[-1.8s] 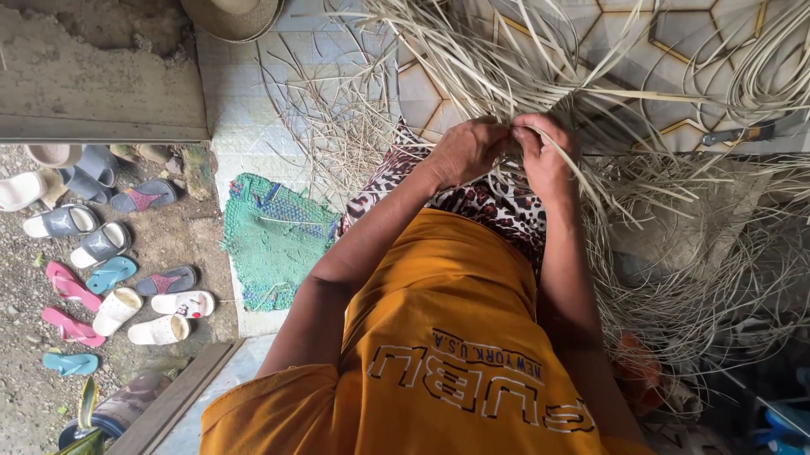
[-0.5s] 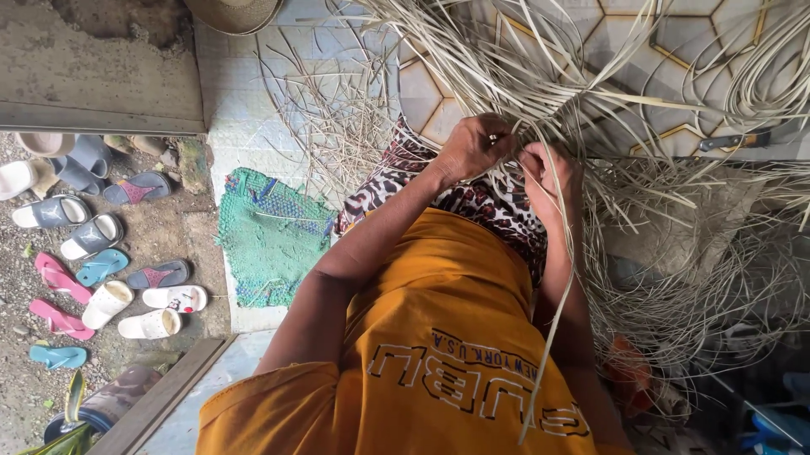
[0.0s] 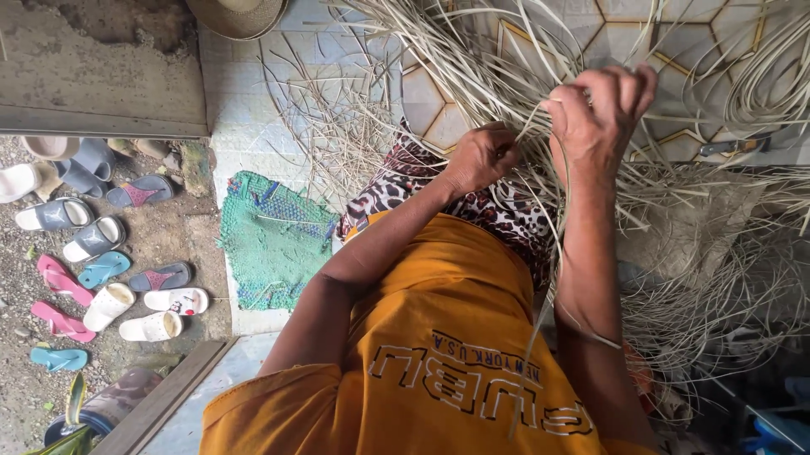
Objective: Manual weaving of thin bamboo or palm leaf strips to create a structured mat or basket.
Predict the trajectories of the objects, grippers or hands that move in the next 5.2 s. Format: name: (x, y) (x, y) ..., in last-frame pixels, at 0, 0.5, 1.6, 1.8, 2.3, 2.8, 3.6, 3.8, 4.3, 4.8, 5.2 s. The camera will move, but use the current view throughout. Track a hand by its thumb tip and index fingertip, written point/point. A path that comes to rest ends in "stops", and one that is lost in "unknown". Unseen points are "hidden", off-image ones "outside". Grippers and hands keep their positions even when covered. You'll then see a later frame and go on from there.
partly woven bunch of pale palm strips: (529, 116) (528, 119) (518, 115) (518, 114) (510, 108) (519, 121) (519, 117) (520, 117) (514, 103) (515, 100) (519, 110)
left hand: (509, 151)/(507, 160) (519, 154)/(511, 158) (512, 145)/(513, 134) (510, 146)/(513, 137) (512, 137)/(511, 132) (499, 199)/(503, 201) (501, 138)/(501, 131) (498, 137)/(498, 137) (501, 131)/(508, 130) (500, 132)/(503, 133) (503, 138)/(501, 149)
right hand: (554, 84)/(562, 99) (641, 90)/(643, 74) (514, 131)/(516, 131) (520, 124)/(518, 130) (518, 146)/(515, 144) (525, 144)/(528, 140) (522, 155)/(524, 141) (521, 155)/(525, 139) (512, 147)/(522, 120) (514, 133)/(513, 121) (616, 62)/(626, 55)

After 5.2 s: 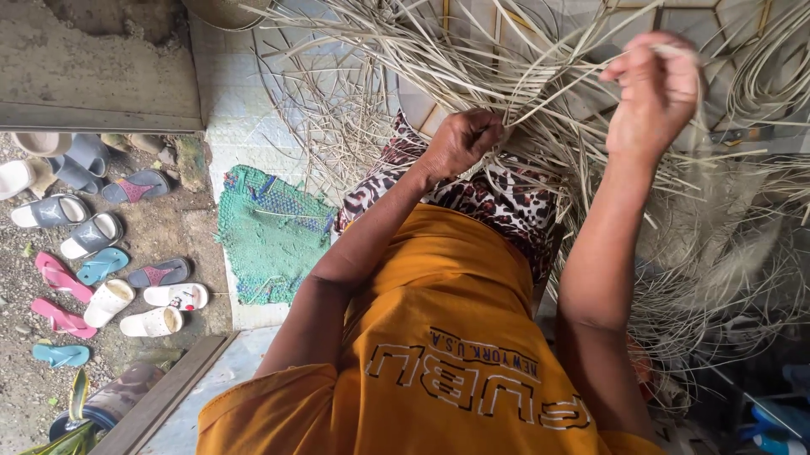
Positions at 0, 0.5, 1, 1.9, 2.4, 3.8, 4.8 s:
partly woven bunch of pale palm strips: (514, 104) (508, 100) (506, 95) (511, 102) (525, 108) (531, 111) (523, 108)
left hand: (498, 133)/(497, 144) (499, 133)/(502, 133) (492, 130)/(497, 126) (496, 128)/(500, 133) (521, 147)/(514, 149) (512, 138)/(504, 148) (513, 140)/(512, 143)
right hand: (614, 53)/(623, 46) (505, 123)/(507, 111) (507, 118)/(507, 115) (504, 141)/(501, 142) (522, 133)/(523, 130) (599, 91)/(603, 80) (535, 140)/(539, 124)

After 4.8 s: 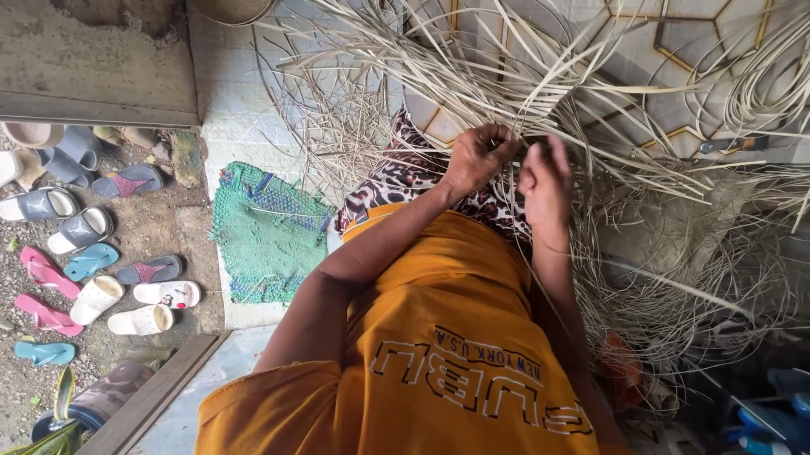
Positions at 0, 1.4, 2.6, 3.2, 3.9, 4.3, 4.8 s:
partly woven bunch of pale palm strips: (529, 114) (535, 123) (552, 136) (540, 132) (539, 130) (539, 127) (536, 123)
left hand: (518, 146)/(517, 149) (530, 153)/(527, 144) (543, 205)/(570, 207) (528, 149)/(534, 158) (525, 152)/(527, 157) (521, 150)/(522, 153) (519, 147)/(523, 155)
right hand: (540, 145)/(545, 130) (534, 145)/(531, 138) (551, 146)/(555, 141) (523, 166)/(544, 147) (535, 157)/(556, 136) (534, 155)/(552, 137) (538, 159)/(543, 146)

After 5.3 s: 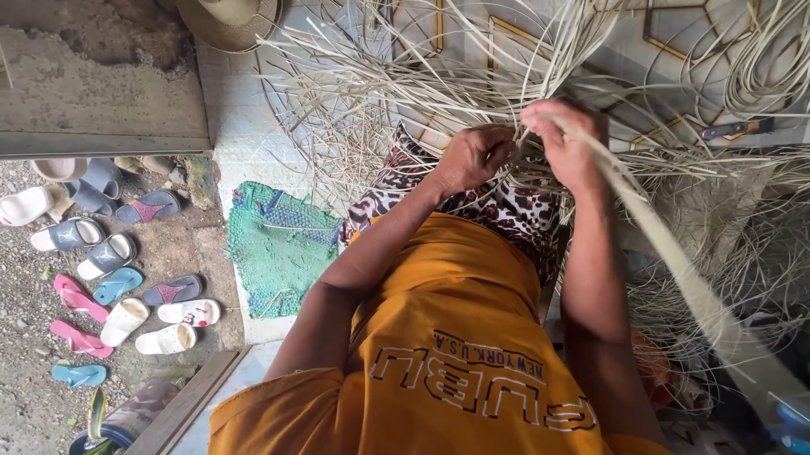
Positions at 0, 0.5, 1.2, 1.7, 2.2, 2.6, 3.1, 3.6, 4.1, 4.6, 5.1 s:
left hand: (509, 148)/(510, 151) (505, 145)/(511, 148) (512, 142)/(508, 155) (509, 142)/(510, 154) (511, 139)/(513, 151) (513, 143)/(514, 155) (507, 141)/(511, 152) (506, 135)/(507, 147) (507, 138)/(500, 133) (514, 140)/(511, 133) (519, 132)/(519, 128)
right hand: (527, 122)/(523, 119) (514, 143)/(515, 141) (529, 115)/(527, 109) (517, 154)/(518, 153) (525, 150)/(522, 136) (565, 91)/(563, 88) (517, 131)/(521, 126) (611, 194)/(616, 214) (512, 124)/(510, 116) (512, 131)/(511, 126) (513, 129)/(519, 123)

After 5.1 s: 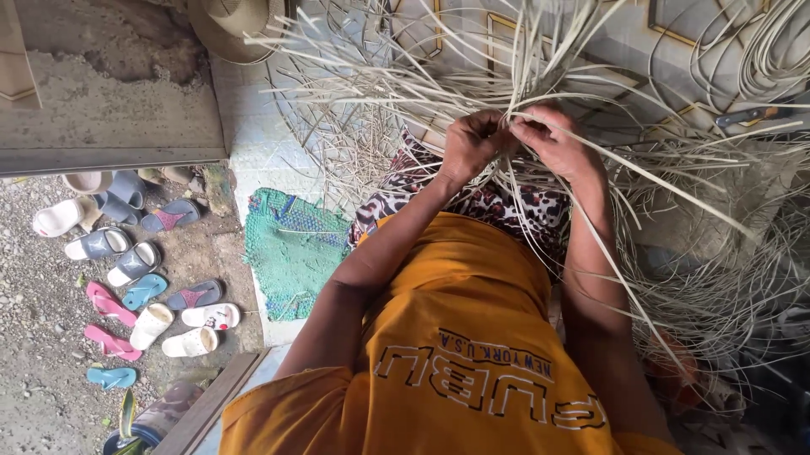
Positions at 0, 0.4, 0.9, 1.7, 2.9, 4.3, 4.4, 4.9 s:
partly woven bunch of pale palm strips: (514, 106) (508, 110) (509, 111) (510, 109) (509, 125) (506, 128) (507, 126) (500, 123)
left hand: (516, 134)/(516, 130) (506, 123)/(499, 137) (510, 132)/(508, 136) (510, 138)/(503, 131) (487, 113)/(487, 117) (488, 147)/(495, 153) stops
right hand: (512, 131)/(519, 124) (538, 120)/(530, 122) (510, 133)/(513, 124) (524, 122)/(519, 113) (515, 153)/(510, 142) (506, 167)/(516, 147) (506, 158)/(510, 142) (497, 140)/(500, 138)

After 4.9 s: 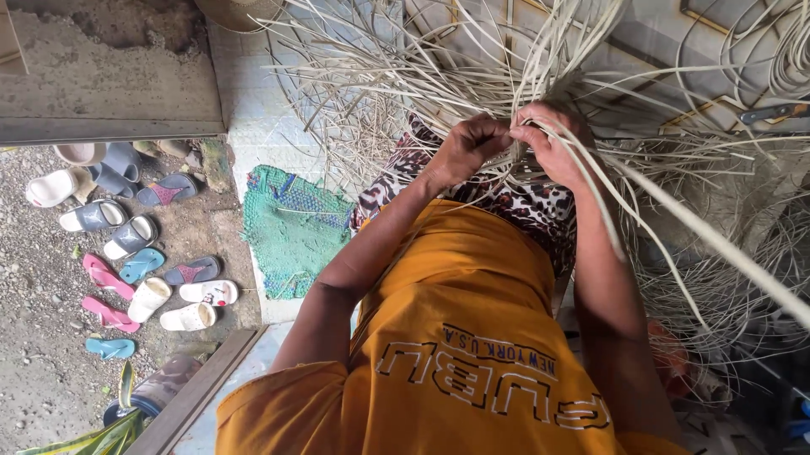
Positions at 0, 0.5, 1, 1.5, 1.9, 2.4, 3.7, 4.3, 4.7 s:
left hand: (504, 139)/(511, 147) (497, 139)/(510, 138) (507, 143)/(511, 145) (516, 147)/(518, 154) (512, 143)/(518, 146) (510, 152)/(525, 152) (517, 143)/(522, 141) (513, 135)/(515, 139) (513, 139)/(514, 130)
right hand: (514, 129)/(518, 127) (513, 131)/(513, 127) (514, 150)/(513, 149) (514, 144)/(521, 129) (524, 151)/(520, 153) (517, 140)/(522, 128) (536, 162)/(522, 148) (538, 136)/(532, 127) (519, 131)/(521, 129)

